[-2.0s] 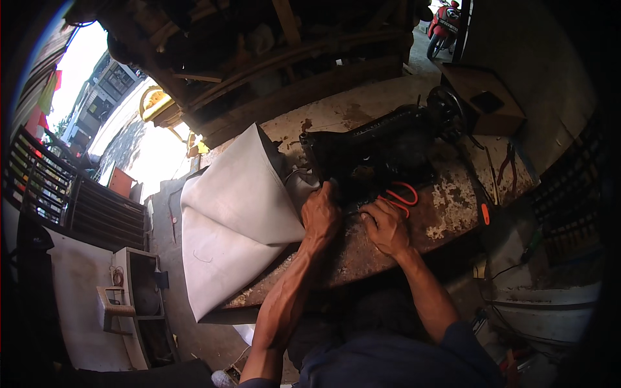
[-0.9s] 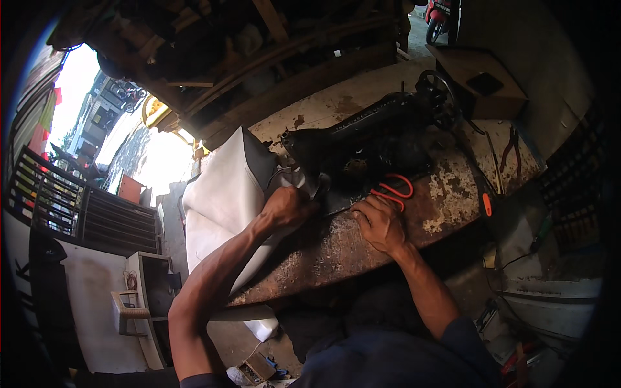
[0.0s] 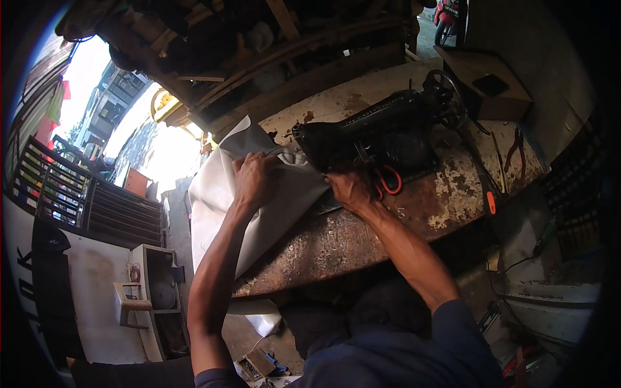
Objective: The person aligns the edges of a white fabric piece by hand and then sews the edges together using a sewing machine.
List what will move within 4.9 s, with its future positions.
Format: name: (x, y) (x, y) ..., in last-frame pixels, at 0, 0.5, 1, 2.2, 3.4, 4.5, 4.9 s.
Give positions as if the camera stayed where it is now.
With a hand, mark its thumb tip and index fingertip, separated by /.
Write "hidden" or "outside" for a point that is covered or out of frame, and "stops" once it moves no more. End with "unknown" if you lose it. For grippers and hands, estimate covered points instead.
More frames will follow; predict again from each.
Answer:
white fabric piece with dark backing: (247, 209) (245, 204) (239, 205) (237, 210) (244, 224) (240, 228) (239, 229)
left hand: (279, 174)/(279, 168) (282, 176)/(282, 170) (286, 182)/(286, 174) (298, 206)/(298, 192) (307, 265)/(307, 252) (322, 262)/(316, 252) (323, 260)/(318, 255)
right hand: (329, 179)/(327, 174) (333, 179)/(335, 173) (329, 182)/(331, 180) (332, 204)/(329, 205) (336, 210)/(327, 206) (347, 201)/(338, 195) (346, 200)/(339, 195)

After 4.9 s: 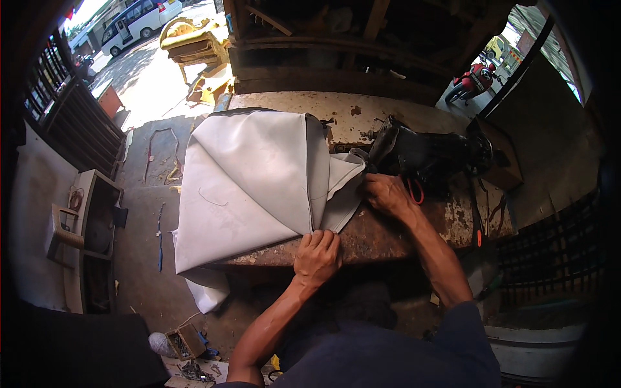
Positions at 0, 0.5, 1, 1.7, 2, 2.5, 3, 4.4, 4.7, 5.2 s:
white fabric piece with dark backing: (260, 187) (256, 189) (262, 188) (268, 186) (270, 185) (260, 190) (261, 189) (225, 158) (236, 122) (268, 233)
left hand: (336, 247)/(334, 240) (336, 248)/(333, 242) (334, 243)/(335, 236) (324, 339)/(336, 328) (331, 242)/(342, 223) (322, 248)/(326, 237) (322, 246)/(327, 236) unknown
right hand: (368, 197)/(363, 191) (410, 298)/(405, 301) (458, 238)/(457, 230) (430, 327)/(418, 311) (378, 210)/(372, 191) (363, 212)/(353, 201) (367, 209)/(359, 200) (367, 183)/(366, 170) (309, 208)/(302, 193) (315, 229)/(299, 212)

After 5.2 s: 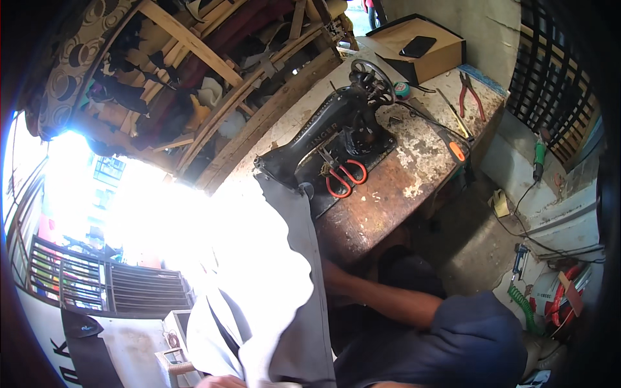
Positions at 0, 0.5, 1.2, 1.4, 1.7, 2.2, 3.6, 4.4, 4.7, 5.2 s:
white fabric piece with dark backing: (257, 291) (284, 271) (286, 285) (290, 284) (297, 289) (297, 292) (293, 284) (296, 279) (297, 276) (296, 274)
left hand: (190, 362)/(187, 336) (292, 290)/(286, 276) (309, 219)/(301, 220) (310, 226)/(304, 219) (313, 229)/(314, 224) (320, 225)/(322, 214) (340, 229)/(334, 208) (331, 223)/(325, 201) (329, 219)/(324, 198) (329, 214)/(319, 196)
right hand: (291, 267)/(286, 257) (314, 256)/(314, 240) (323, 214)/(315, 210) (330, 222)/(324, 218) (336, 222)/(328, 218) (335, 225)/(335, 226) (314, 153)/(313, 149) (329, 155)/(329, 156) stops

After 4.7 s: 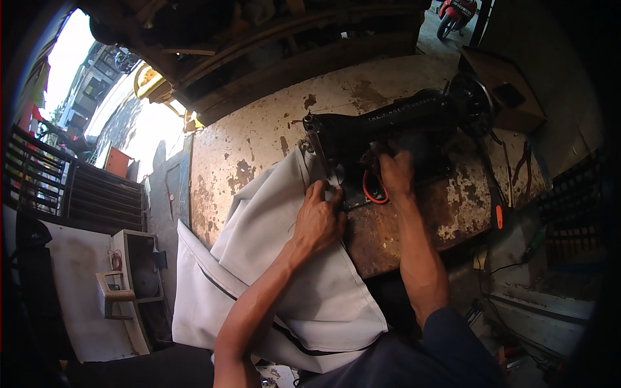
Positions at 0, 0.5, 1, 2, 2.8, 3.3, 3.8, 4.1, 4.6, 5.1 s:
white fabric piece with dark backing: (277, 262) (276, 260) (275, 267) (283, 269) (282, 276) (281, 271) (282, 268) stops
left hand: (338, 215)/(341, 189) (341, 210)/(337, 184) (351, 241)/(338, 215) (325, 236)/(325, 210) (322, 223)/(326, 198) (347, 223)/(333, 193) (348, 217)/(332, 186) (354, 214)/(334, 187) (302, 194)/(313, 182) (305, 192)/(316, 182)
right hand: (373, 145)/(371, 143) (372, 147)/(369, 143) (379, 169)/(384, 160) (334, 248)/(347, 239) (330, 265)/(339, 277) (347, 261)/(355, 273) (350, 255)/(357, 267) (348, 254)/(358, 265) (359, 204)/(358, 190) (326, 191)/(328, 180)

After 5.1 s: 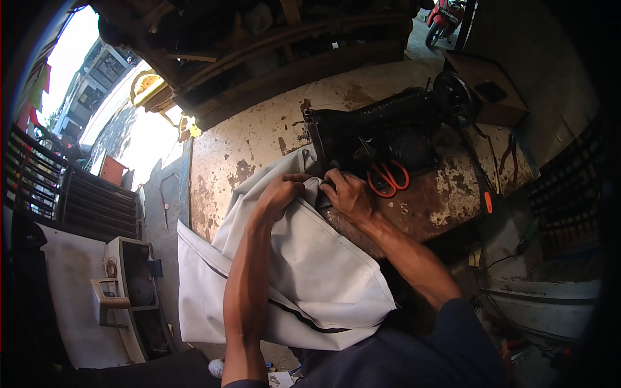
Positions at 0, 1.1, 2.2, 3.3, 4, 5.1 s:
left hand: (303, 188)/(314, 179) (309, 190)/(318, 182) (337, 218)/(335, 211) (344, 244)/(344, 228) (339, 249)/(340, 240) (322, 220)/(319, 215)
right hand: (323, 187)/(325, 176) (330, 186)/(328, 190) (350, 196)/(351, 187) (341, 179)/(347, 179) (363, 231)/(366, 216) (341, 216)/(345, 227)

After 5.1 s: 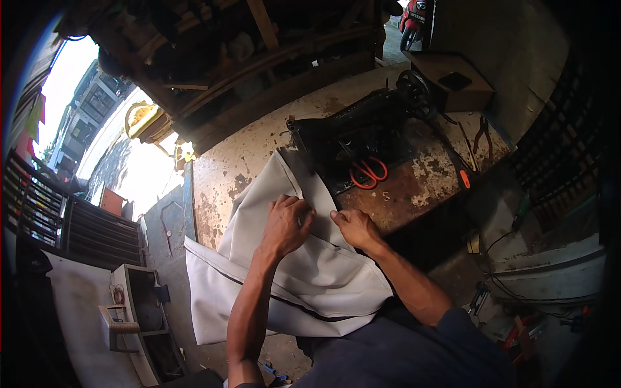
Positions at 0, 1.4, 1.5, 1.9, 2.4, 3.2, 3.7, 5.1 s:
white fabric piece with dark backing: (281, 257) (281, 259) (283, 256) (283, 255) (280, 256) (282, 244) stops
left hand: (312, 217)/(309, 213) (314, 219)/(320, 195) (314, 220)/(321, 196) (313, 220)/(319, 197) (317, 222)/(322, 196) (307, 210)/(316, 185) (304, 203)/(315, 186) (308, 219)/(321, 199)
right hand: (329, 213)/(335, 223) (338, 214)/(325, 206) (337, 215)/(324, 207) (334, 217)/(323, 209) (338, 215)/(330, 209) (333, 200)/(321, 195) (329, 195)/(319, 188) (340, 213)/(329, 203)

